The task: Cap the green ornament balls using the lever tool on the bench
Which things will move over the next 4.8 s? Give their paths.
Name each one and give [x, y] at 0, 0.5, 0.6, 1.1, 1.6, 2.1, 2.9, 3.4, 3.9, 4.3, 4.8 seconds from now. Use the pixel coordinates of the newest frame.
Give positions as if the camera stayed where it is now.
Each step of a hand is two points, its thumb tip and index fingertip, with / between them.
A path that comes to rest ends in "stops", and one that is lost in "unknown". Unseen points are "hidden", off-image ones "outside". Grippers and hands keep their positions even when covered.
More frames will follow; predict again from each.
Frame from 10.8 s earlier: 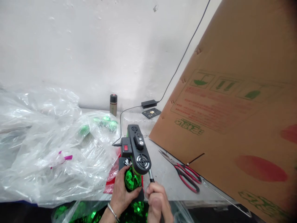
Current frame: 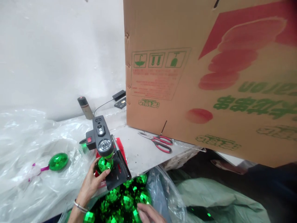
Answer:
black-handled press lever: [123, 162] [123, 162] [123, 162] [123, 162] [122, 167] [126, 168] [125, 168] [125, 169] [124, 174] [123, 162] [124, 170]
green faceted ornament ball: [105, 165] [113, 167] [114, 168] [116, 167] [117, 168] [117, 168] [117, 167] [117, 167] [117, 167] [115, 171] hidden
left hand: [107, 167]/[101, 158] [118, 169]/[106, 158] [119, 170]/[107, 159] [121, 169]/[110, 160] [121, 169]/[111, 159] [121, 169]/[111, 160] [121, 169]/[111, 159] [121, 169]/[110, 160] [122, 169]/[110, 160] [120, 176]/[107, 165] [118, 212]/[114, 194]

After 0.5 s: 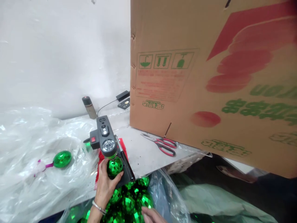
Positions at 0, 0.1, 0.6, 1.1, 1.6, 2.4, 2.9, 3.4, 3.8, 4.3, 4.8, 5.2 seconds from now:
black-handled press lever: [126, 161] [126, 161] [126, 161] [125, 168] [129, 169] [128, 170] [128, 170] [126, 175] [127, 163] [126, 171] [127, 169] [127, 167]
green faceted ornament ball: [62, 159] [62, 159] [62, 159] [62, 159] [62, 159] [62, 159] [62, 159] [62, 159] [62, 159] [62, 159] [65, 156] [71, 169]
left hand: [120, 170]/[109, 158] [121, 171]/[110, 159] [123, 169]/[112, 160] [123, 170]/[113, 159] [123, 170]/[113, 160] [123, 170]/[113, 159] [123, 170]/[113, 160] [124, 169]/[112, 160] [121, 177]/[109, 165] [119, 213]/[115, 194] [71, 156]/[63, 150] [62, 166]/[73, 161]

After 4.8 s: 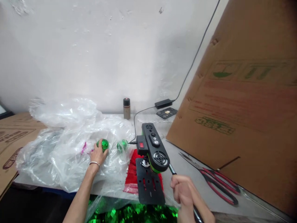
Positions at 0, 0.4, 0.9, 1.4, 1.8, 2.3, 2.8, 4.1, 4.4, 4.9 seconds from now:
black-handled press lever: [186, 200] [188, 199] [189, 202] [192, 197] [192, 195] [192, 196] [189, 201] [186, 203] stops
green faceted ornament ball: [103, 146] [111, 162] [140, 176] [148, 180] [151, 182] [148, 180] [151, 182] stops
left hand: [107, 148]/[102, 140] [106, 157]/[111, 155] [143, 179]/[133, 167] [152, 189]/[141, 169] [154, 193]/[144, 169] [152, 191]/[144, 169] stops

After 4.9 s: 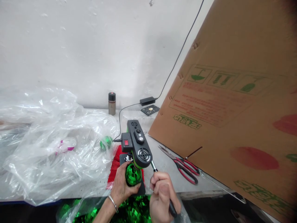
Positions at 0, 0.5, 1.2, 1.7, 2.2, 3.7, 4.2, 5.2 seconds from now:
black-handled press lever: [164, 192] [163, 191] [164, 188] [163, 185] [165, 188] [166, 190] [165, 191] [164, 191]
green faceted ornament ball: [133, 175] [133, 174] [108, 222] hidden hidden hidden hidden hidden
green faceted ornament ball: [106, 143] [106, 143] [106, 143] [106, 143] hidden [133, 174] stops
left hand: [135, 182]/[129, 163] [136, 182]/[129, 162] outside/[104, 205] [97, 158]/[99, 155] unknown
right hand: [162, 183]/[153, 197] [161, 182]/[154, 196] [162, 176]/[157, 195] [160, 176]/[154, 190] [161, 175]/[156, 190] [161, 179]/[156, 194] [161, 183]/[154, 194] [161, 183]/[153, 195]

